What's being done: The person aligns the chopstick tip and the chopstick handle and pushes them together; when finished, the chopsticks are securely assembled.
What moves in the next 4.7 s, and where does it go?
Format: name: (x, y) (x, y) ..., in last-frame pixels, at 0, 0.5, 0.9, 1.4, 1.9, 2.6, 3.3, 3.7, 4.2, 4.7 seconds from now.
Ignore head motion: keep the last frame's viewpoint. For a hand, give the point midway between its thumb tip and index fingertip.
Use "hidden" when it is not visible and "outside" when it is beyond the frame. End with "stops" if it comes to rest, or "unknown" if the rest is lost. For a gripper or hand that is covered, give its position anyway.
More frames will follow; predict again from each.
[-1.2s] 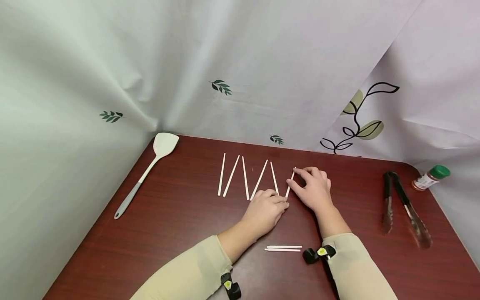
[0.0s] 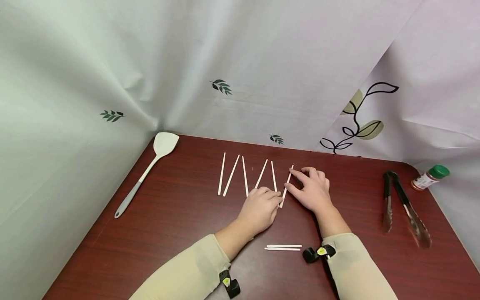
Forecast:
white chopstick handle: hidden hidden hidden (236, 247) (242, 243) (237, 239) (241, 237) (249, 243) (254, 250) (261, 252)
white chopstick tip: (284, 246) (284, 246) (284, 246) (284, 246) (284, 246) (283, 249) (281, 241) (271, 247) (270, 250) (270, 251)
left hand: (278, 203) (278, 204) (273, 212) (240, 224) (237, 244) (236, 244) (240, 241) (245, 249) (249, 255) (253, 259)
right hand: (286, 178) (290, 177) (297, 190) (292, 212) (274, 247) (273, 255) (274, 245) (267, 253) (266, 257) (266, 257)

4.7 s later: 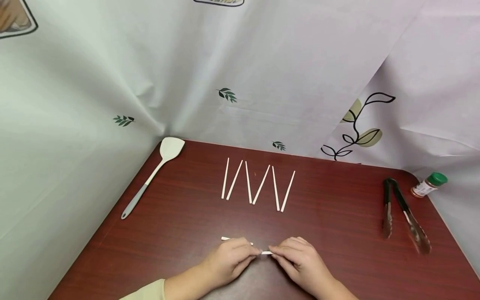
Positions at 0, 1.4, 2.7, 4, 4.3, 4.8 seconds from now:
white chopstick handle: (263, 253) (286, 230) (295, 224) hidden hidden hidden
white chopstick tip: (272, 253) (306, 212) (297, 193) (303, 183) stops
left hand: (256, 259) (279, 243) (290, 232) (307, 226) (306, 229) (302, 230)
right hand: (269, 257) (310, 210) (294, 205) (305, 194) stops

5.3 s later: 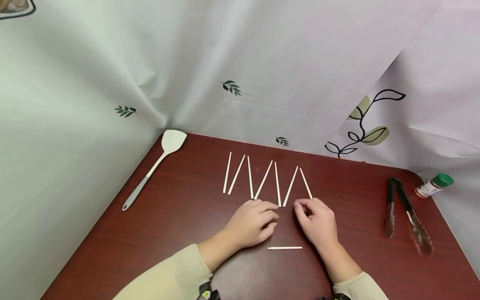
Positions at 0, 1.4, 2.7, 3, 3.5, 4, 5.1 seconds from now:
white chopstick handle: hidden (244, 238) (259, 241) (260, 243) (262, 244) (264, 242) (303, 235)
white chopstick tip: (285, 247) (278, 247) (272, 242) (272, 245) (271, 246) (279, 242) (324, 211)
left hand: (274, 223) (241, 241) (256, 245) (257, 246) (259, 249) (260, 246) (300, 246)
right hand: (295, 206) (272, 252) (268, 247) (267, 249) (266, 249) (272, 246) (326, 207)

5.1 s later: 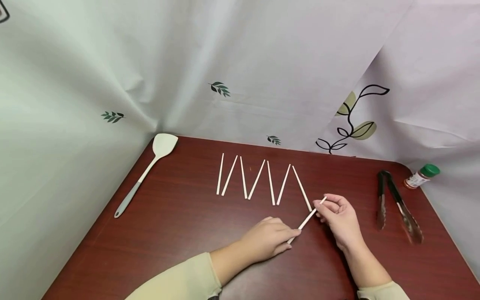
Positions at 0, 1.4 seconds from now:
white chopstick handle: (297, 232) (317, 209)
white chopstick tip: (317, 208) (323, 187)
left hand: (294, 243) (319, 217)
right hand: (319, 203) (324, 180)

